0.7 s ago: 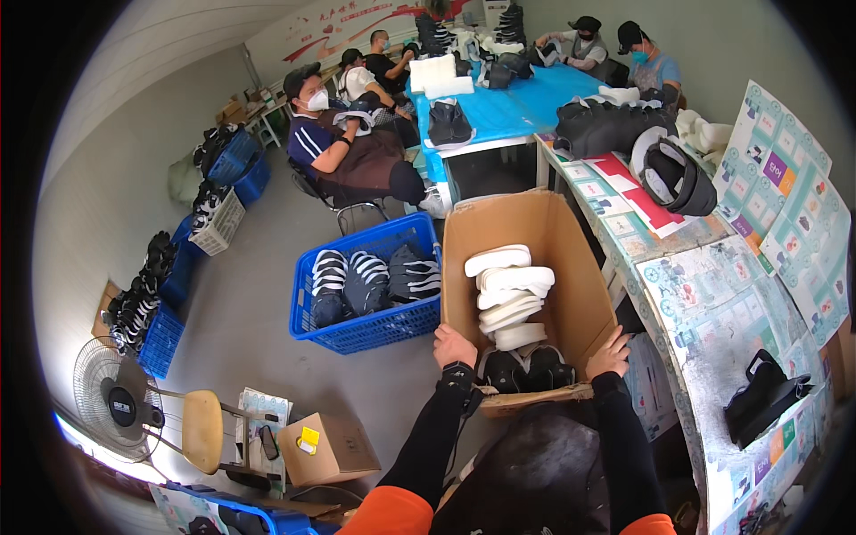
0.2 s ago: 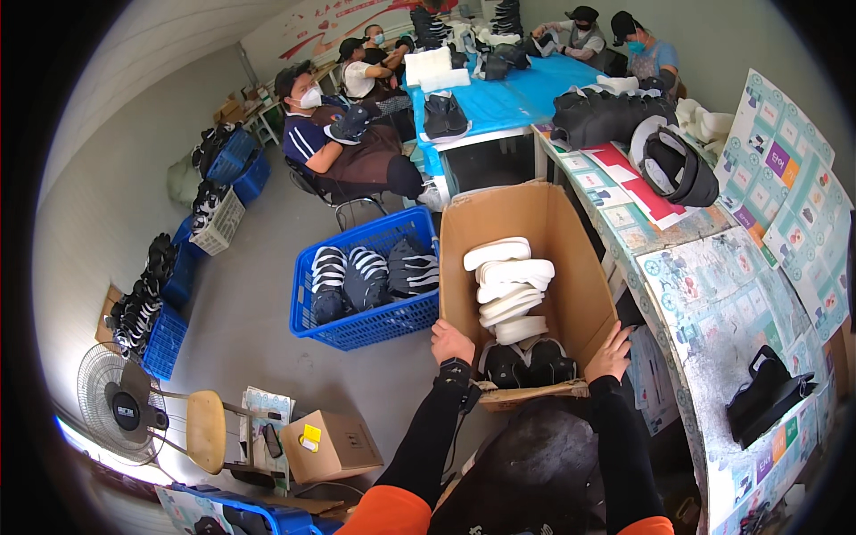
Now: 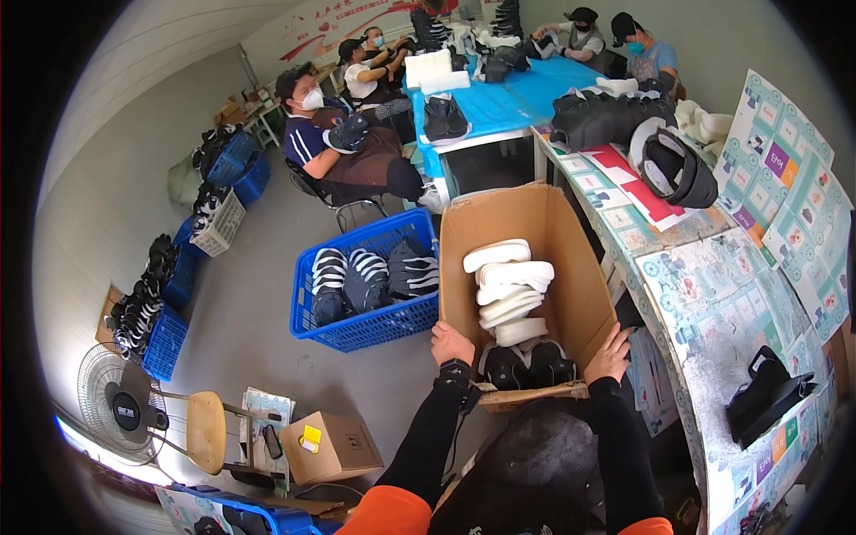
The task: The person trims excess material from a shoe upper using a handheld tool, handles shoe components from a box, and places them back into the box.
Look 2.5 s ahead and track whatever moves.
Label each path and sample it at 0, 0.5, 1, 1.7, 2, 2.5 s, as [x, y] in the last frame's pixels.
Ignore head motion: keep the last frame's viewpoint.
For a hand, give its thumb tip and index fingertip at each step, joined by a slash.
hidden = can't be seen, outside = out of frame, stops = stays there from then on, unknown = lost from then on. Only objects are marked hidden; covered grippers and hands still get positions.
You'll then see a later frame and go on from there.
right hand: [605, 355]/[623, 323] [556, 357]/[592, 318] [678, 518]/outside [624, 520]/outside outside outside

